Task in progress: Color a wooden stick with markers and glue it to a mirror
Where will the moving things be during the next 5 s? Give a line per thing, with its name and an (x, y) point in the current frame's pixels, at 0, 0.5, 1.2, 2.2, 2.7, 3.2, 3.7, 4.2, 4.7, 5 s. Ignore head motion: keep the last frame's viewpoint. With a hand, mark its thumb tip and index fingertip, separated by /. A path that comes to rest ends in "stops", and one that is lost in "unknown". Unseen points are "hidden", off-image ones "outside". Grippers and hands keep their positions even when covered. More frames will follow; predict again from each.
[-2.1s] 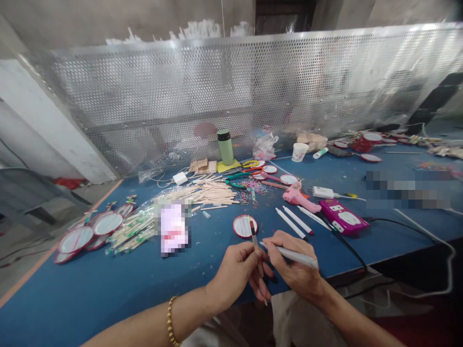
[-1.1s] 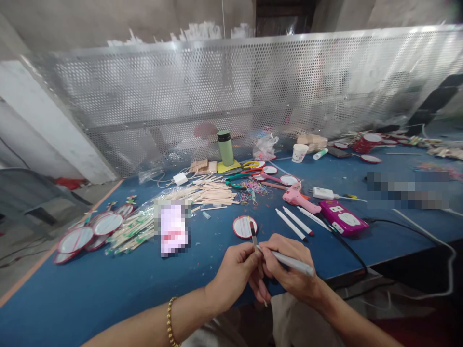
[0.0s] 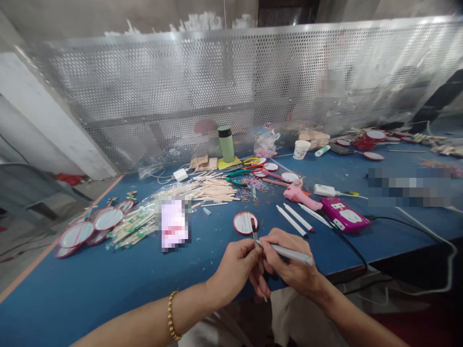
gray marker: (287, 253) (289, 253) (289, 256) (300, 242) (277, 216) stops
white marker with green end: (315, 215) (315, 215) (315, 215) (315, 215) (318, 214) (320, 213) (309, 206) (315, 207) (324, 268) (311, 254)
left hand: (271, 244)/(265, 265) (271, 243)/(265, 263) (271, 243)/(266, 265) (272, 247)/(268, 255) (277, 252)/(269, 259) (274, 249)/(267, 255) (275, 252)/(267, 258) (273, 249)/(267, 257) (275, 249)/(266, 257) (273, 247)/(263, 254)
right hand: (266, 241)/(262, 250) (268, 241)/(264, 252) (268, 242)/(263, 252) (291, 228)/(278, 224) (287, 214)/(273, 208) (322, 205)/(317, 210) (312, 211)/(308, 216) (314, 210)/(315, 213) (294, 242)/(279, 231) (276, 234)/(273, 243)

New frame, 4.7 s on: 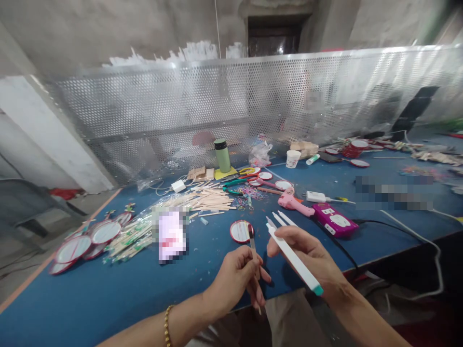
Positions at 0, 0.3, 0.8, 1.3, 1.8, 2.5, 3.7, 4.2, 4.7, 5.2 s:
wooden stick with colored tip: (255, 264) (253, 262) (254, 259) (255, 260) (257, 263) (250, 242) (253, 245) stops
white marker with green end: (294, 259) (289, 251) (291, 262) (293, 268) (297, 264) (296, 243) (284, 247) (283, 250) stops
left hand: (268, 254)/(261, 264) (266, 252)/(259, 261) (269, 256)/(260, 262) (268, 257)/(260, 262) (271, 256)/(262, 262) (265, 239)/(258, 249) stops
right hand: (283, 245)/(271, 237) (268, 240)/(267, 249) (268, 240)/(264, 244) (270, 242)/(265, 248) (267, 237)/(263, 243) (265, 227)/(264, 235) (261, 233)/(260, 244) stops

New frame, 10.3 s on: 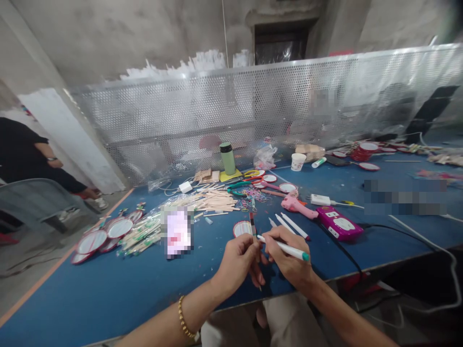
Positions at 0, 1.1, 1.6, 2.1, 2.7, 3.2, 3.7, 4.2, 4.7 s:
wooden stick with colored tip: (255, 244) (255, 244) (256, 244) (256, 245) (256, 245) (257, 249) (263, 264) (258, 259) (256, 254)
white marker with green end: (284, 248) (284, 249) (282, 248) (283, 249) (283, 249) (287, 249) (302, 260) (292, 263) (288, 262)
left hand: (266, 240)/(260, 252) (268, 241)/(260, 253) (267, 241)/(260, 254) (268, 242)/(260, 253) (268, 242)/(260, 255) (271, 248)/(264, 261) (275, 266)/(269, 268) (278, 262)/(265, 270) (271, 258)/(264, 268)
right hand: (266, 235)/(265, 246) (266, 235)/(264, 246) (265, 236)/(262, 247) (265, 236)/(263, 248) (265, 236)/(264, 248) (267, 238)/(267, 248) (280, 256)/(275, 247) (271, 257)/(271, 258) (269, 259)/(269, 261)

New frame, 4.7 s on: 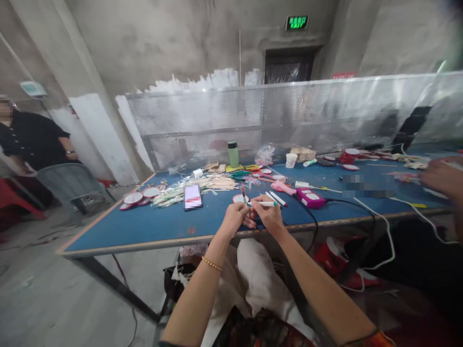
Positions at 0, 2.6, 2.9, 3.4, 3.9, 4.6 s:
white marker with green end: (264, 203) (344, 253) (270, 204) (266, 206) stops
right hand: (252, 200)/(253, 205) (303, 260)/(287, 251) (260, 198)/(257, 200) (255, 200)/(254, 205) stops

